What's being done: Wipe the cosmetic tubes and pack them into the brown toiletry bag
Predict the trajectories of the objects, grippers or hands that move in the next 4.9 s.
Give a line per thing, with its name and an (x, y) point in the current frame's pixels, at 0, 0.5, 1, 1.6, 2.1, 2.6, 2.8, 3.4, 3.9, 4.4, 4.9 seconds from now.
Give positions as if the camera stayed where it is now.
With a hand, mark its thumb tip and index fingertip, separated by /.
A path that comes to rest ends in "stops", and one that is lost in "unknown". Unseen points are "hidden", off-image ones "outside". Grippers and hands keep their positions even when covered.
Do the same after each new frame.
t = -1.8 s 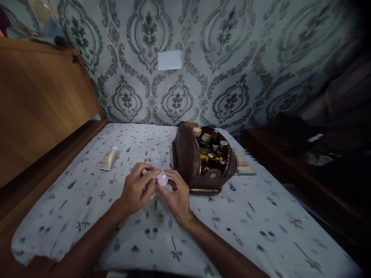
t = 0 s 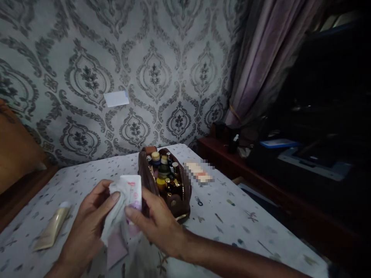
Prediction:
white and purple cosmetic tube: (133, 199) (162, 141) (161, 146) (155, 154) (157, 157) (159, 161) stops
cream tube with white cap: (52, 227) (52, 227) (52, 227) (52, 227) (52, 227) (52, 227) (52, 227) (52, 227) (55, 224) (46, 227) (113, 247)
white wipe: (115, 212) hidden hidden (144, 147) (143, 147) (141, 153) (140, 156) (99, 209) hidden hidden hidden
left hand: (122, 192)/(118, 186) (153, 157)/(154, 162) unknown
right hand: (126, 211)/(125, 206) (165, 138)/(164, 138) (165, 139)/(164, 139) (159, 149)/(151, 145) (157, 157)/(152, 157) (161, 148)/(157, 153) (165, 148)/(162, 154) (175, 170)/(172, 176) (147, 255)/(145, 273) (116, 263)/(109, 271) (122, 249)/(115, 240)

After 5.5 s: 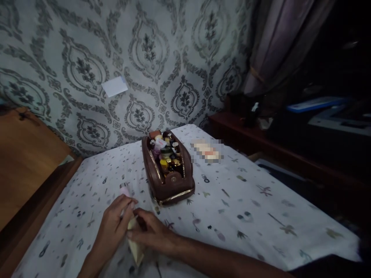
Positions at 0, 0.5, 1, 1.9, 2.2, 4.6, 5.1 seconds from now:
cream tube with white cap: (135, 239) (120, 240) (133, 213) (135, 214) (127, 217) (116, 215) (125, 215)
white wipe: hidden (106, 232) (129, 217) (127, 246) (102, 238) (98, 226) (110, 226)
left hand: (135, 203)/(140, 203) (124, 201)/(127, 208) (127, 207)/(124, 196) (132, 226)/(132, 222) (111, 219)/(112, 216) (96, 210)/(105, 200) (119, 242)/(111, 228)
right hand: (125, 237)/(125, 222) (122, 264)/(118, 232) (131, 236)/(130, 212) (133, 209)/(137, 190) (135, 204)/(137, 198) (130, 217)/(127, 215) (116, 247)/(127, 226)

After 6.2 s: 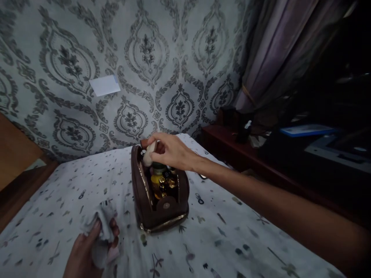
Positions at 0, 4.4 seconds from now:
cream tube with white cap: (150, 154) (146, 161)

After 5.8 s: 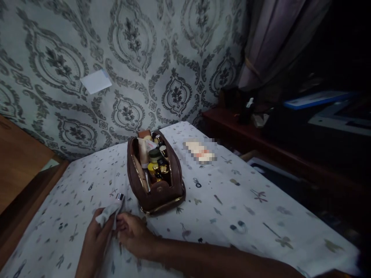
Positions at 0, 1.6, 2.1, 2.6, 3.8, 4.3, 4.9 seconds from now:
pink tube with silver cap: (117, 215) (115, 258) (120, 251) (108, 237) (116, 205) (110, 205) (108, 206)
white wipe: (107, 215) hidden (96, 260) (84, 233) (87, 232) (79, 220) (80, 230)
right hand: (118, 238)/(111, 223) (108, 248)/(109, 236) (102, 258)/(114, 229) (106, 227)/(115, 218) (89, 237)/(95, 227) (83, 243)/(95, 236) (85, 239)/(89, 244)

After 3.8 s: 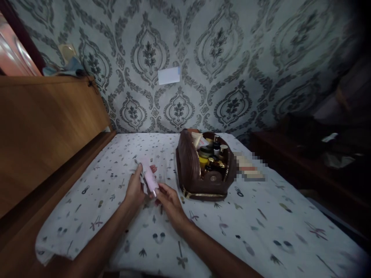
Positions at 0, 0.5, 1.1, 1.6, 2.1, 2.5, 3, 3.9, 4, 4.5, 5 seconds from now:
pink tube with silver cap: (150, 180) (147, 177) (146, 177) (145, 178) (144, 179) (148, 178) (158, 172) (157, 171) (154, 172) (145, 174) (151, 184)
white wipe: (145, 185) (139, 175) (139, 182) (138, 172) (137, 171) (137, 170) (148, 174) (147, 192) (147, 193) (144, 197) (125, 199)
left hand: (143, 162)/(152, 166) (134, 158)/(145, 165) (143, 164)/(141, 172) (137, 159)/(141, 169) unknown
right hand: (155, 189)/(151, 185) (154, 189)/(154, 191) (156, 188)/(151, 193) (152, 191)/(149, 192) (153, 191)/(151, 188) (149, 197)/(154, 190) (153, 194)/(159, 187) (162, 184)/(160, 175) (161, 186)/(157, 178) (156, 188)/(159, 189) (163, 181)/(163, 179)

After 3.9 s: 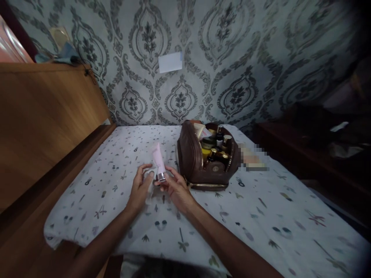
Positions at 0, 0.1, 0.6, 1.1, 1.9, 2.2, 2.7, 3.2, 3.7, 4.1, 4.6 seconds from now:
pink tube with silver cap: (159, 162) (156, 163) (146, 166) (152, 175) (149, 180) (156, 170) (159, 163) (161, 168) (159, 168) (156, 175) (155, 167)
white wipe: (149, 182) (148, 183) (146, 187) (127, 189) (133, 162) (146, 169) (156, 172) (155, 169) (155, 164) (148, 172) (149, 184)
left hand: (153, 171)/(153, 167) (152, 167)/(151, 165) (144, 162)/(147, 172) (138, 170)/(140, 181) (134, 160)/(135, 156) (150, 174)/(144, 162) (157, 188)/(159, 169) (156, 182)/(161, 167) (156, 176)/(160, 163) (152, 157)/(152, 154) (162, 173)/(161, 169)
right hand: (164, 174)/(162, 166) (162, 176)/(158, 169) (158, 178)/(160, 180) (165, 171)/(165, 170) (151, 189)/(148, 189) (163, 176)/(153, 177) (161, 178)/(160, 166) (158, 184)/(161, 167) (161, 185)/(162, 164) (158, 182)/(156, 171) (162, 174)/(162, 169)

